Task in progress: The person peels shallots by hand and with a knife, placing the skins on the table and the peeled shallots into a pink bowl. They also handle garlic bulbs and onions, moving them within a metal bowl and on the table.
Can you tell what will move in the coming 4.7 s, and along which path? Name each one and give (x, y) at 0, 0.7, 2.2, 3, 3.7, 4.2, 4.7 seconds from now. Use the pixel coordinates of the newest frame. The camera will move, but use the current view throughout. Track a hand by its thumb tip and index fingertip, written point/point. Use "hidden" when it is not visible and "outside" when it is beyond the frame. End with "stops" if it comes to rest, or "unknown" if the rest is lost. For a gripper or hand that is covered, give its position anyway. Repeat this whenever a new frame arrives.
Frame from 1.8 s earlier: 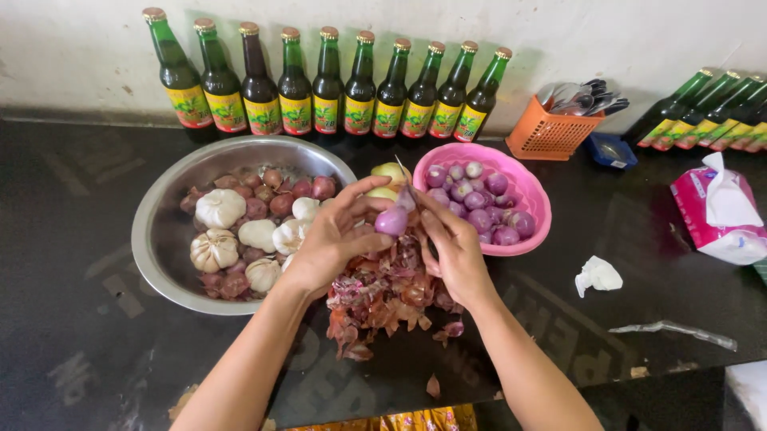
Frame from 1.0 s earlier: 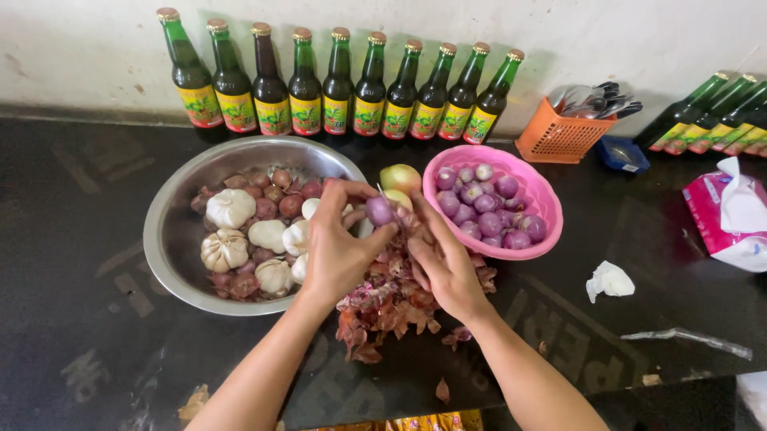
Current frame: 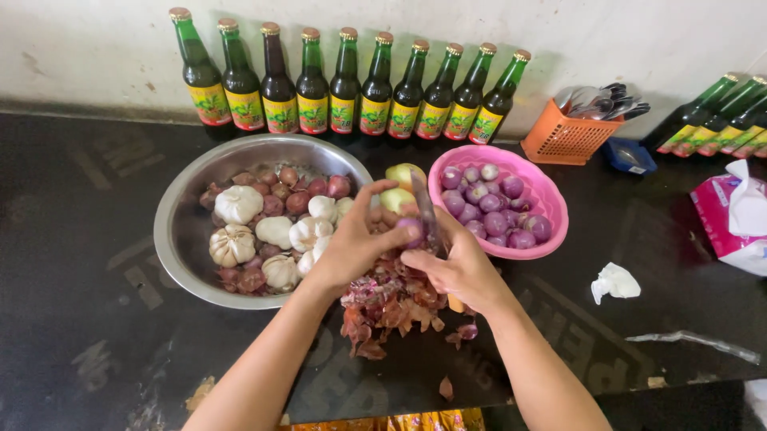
knife with orange handle: (431, 230) (471, 177) (410, 212) (449, 213) (402, 227) (402, 229) (423, 222)
round purple shallot: (410, 230) (475, 201) hidden hidden hidden hidden hidden
large reddish-purple shallot: hidden hidden (394, 217) (384, 207) (390, 205) (382, 203) (390, 208)
left hand: (412, 231)/(397, 186) (324, 186)/(325, 175) (404, 231)/(393, 204) (364, 197)/(374, 184) (390, 222)/(388, 185) (381, 208)/(382, 192) (388, 221)/(393, 189)
right hand: (411, 252)/(409, 213) (470, 198)/(488, 172) (417, 219)/(414, 219) (459, 198)/(435, 204) (408, 241)/(407, 195) (407, 240)/(403, 198) (430, 218)/(407, 207)

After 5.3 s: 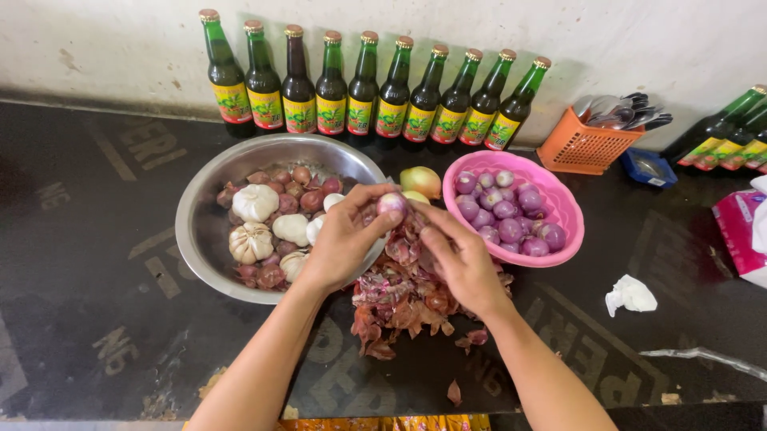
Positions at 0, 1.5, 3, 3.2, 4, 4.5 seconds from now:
knife with orange handle: (422, 225) (412, 216) (416, 216) (438, 220) (416, 215) (446, 212)
large reddish-purple shallot: (392, 207) (391, 214) (392, 209) (399, 213) (403, 216) (400, 221)
left hand: (397, 215)/(397, 190) (400, 225)/(394, 196) (381, 204)/(391, 196) (391, 218)/(403, 195) (407, 226)/(399, 205) (398, 233)/(406, 202)
right hand: (426, 232)/(419, 200) (425, 232)/(407, 210) (420, 234)/(412, 202) (447, 219)/(426, 192) (421, 233)/(424, 211) (460, 208)/(446, 215)

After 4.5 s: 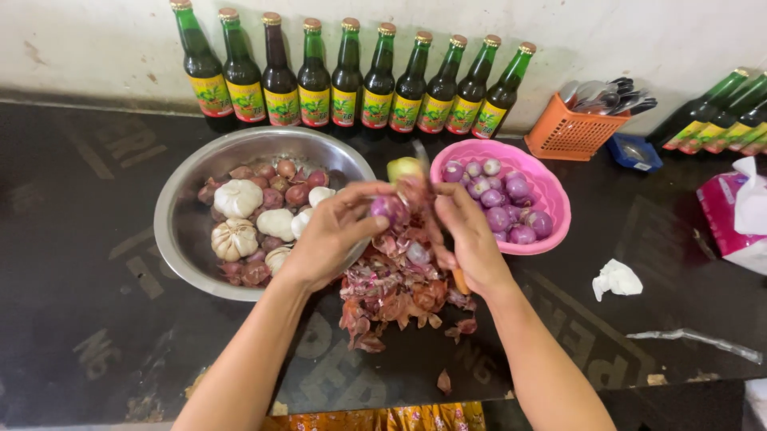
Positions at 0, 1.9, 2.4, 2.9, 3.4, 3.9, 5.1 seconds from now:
knife with orange handle: (434, 201) (469, 220) (456, 225) (418, 211) (398, 210) (400, 215) (434, 188)
large reddish-purple shallot: (387, 212) hidden hidden (378, 184) (382, 187) (380, 197) (376, 193)
right hand: (448, 196)/(435, 204) (429, 217)/(436, 192) (424, 226)/(426, 210) (412, 229)/(419, 195) (406, 232)/(401, 185) (407, 229)/(399, 182) (445, 201)/(426, 184)

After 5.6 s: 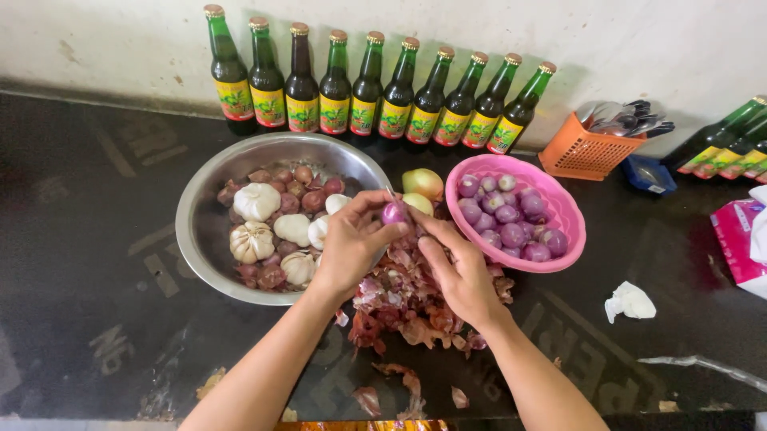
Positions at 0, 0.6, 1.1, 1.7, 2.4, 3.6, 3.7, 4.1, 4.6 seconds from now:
knife with orange handle: (410, 220) (428, 212) (445, 256) (491, 192) (434, 193) (424, 197) (421, 201) (432, 208) (433, 216)
large reddish-purple shallot: (395, 214) (396, 211) (405, 248) (500, 222) hidden (494, 222) stops
small pale purple shallot: (303, 175) (303, 175) (303, 175) (328, 168) (359, 160) (405, 206) (400, 203) (419, 222) (406, 212)
left hand: (400, 228)/(395, 195) (396, 226)/(392, 195) (392, 269)/(398, 235) (337, 193)/(336, 163) (357, 155)/(364, 143) (417, 214)/(394, 197) (417, 215)/(391, 198) (432, 235)/(407, 219) (405, 209)/(415, 197)
right hand: (425, 242)/(415, 209) (448, 221)/(424, 194) (452, 252)/(435, 225) (484, 228)/(502, 210) (446, 213)/(432, 189) (432, 211)/(425, 192) (430, 216)/(421, 198) (443, 209)/(423, 208) (441, 206)/(413, 203)

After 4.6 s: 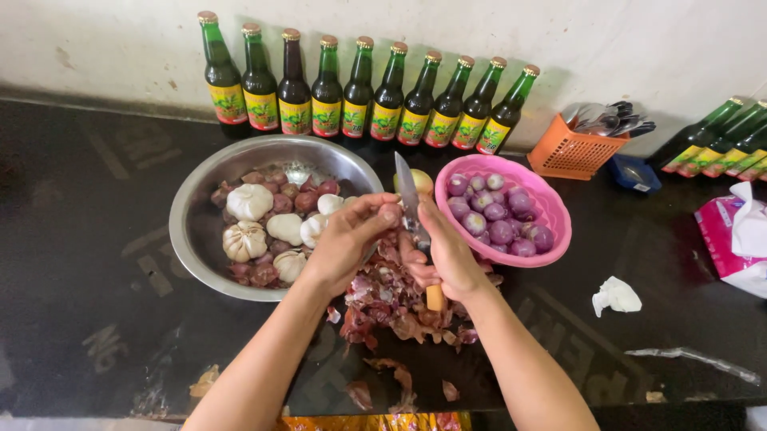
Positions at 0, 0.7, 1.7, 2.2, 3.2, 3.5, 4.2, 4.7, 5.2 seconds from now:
knife with orange handle: (415, 218) (393, 218) (396, 214) (411, 214) (417, 208) (404, 213) (399, 217) (392, 212) (421, 207)
small pale purple shallot: (391, 214) (364, 192) (373, 202) (375, 201) (378, 201) (376, 203) (374, 200) (372, 204) (380, 204)
left hand: (388, 212)/(398, 199) (369, 209)/(367, 175) (380, 206)/(374, 192) (379, 211)/(383, 186) (376, 208)/(381, 184) (381, 212)/(379, 190) (374, 207)/(370, 186) (378, 211)/(374, 191) (378, 216)/(379, 184)
right hand: (422, 208)/(396, 205) (399, 234)/(391, 199) (402, 225)/(394, 203) (410, 226)/(404, 194) (422, 212)/(408, 195) (404, 222)/(390, 198) (399, 230)/(388, 198) (400, 225)/(386, 200) (423, 207)/(410, 186)

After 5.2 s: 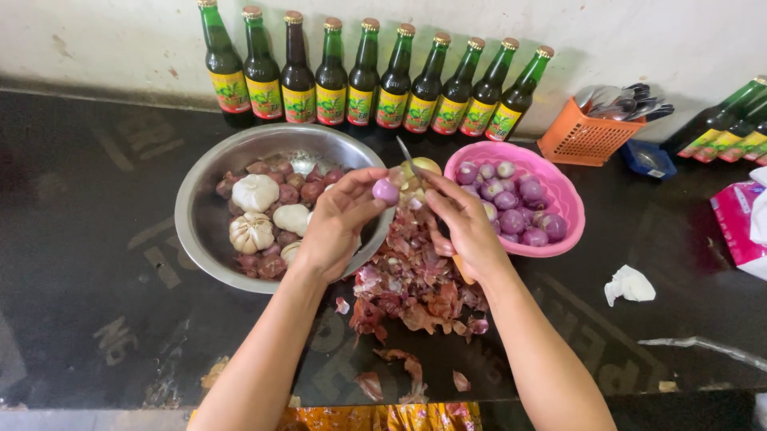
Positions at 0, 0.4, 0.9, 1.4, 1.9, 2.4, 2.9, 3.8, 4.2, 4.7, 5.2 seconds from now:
knife with orange handle: (427, 194) (412, 205) (407, 201) (398, 204) (411, 192) (404, 202) (402, 201) (407, 192) (442, 194) (449, 199) (450, 207)
small pale purple shallot: (385, 192) (376, 189) (377, 189) (377, 185) (381, 188) (373, 188) (377, 190) (392, 198) (394, 199) (370, 182) (373, 182)
left hand: (382, 204)/(383, 170) (378, 196)/(376, 170) (382, 200)/(380, 172) (377, 190)/(375, 172) (379, 198)/(377, 164) (376, 192)/(369, 173) (383, 197)/(375, 177) (398, 204)/(388, 189) (399, 211)/(395, 191) (373, 186)/(360, 167) (379, 189)/(366, 167)
right hand: (429, 194)/(416, 173) (414, 210)/(398, 182) (406, 213)/(393, 186) (405, 214)/(395, 181) (418, 201)/(405, 176) (405, 215)/(398, 182) (406, 214)/(394, 188) (418, 204)/(413, 183) (455, 190)/(438, 182) (451, 203)/(442, 209) (450, 199)/(447, 200)

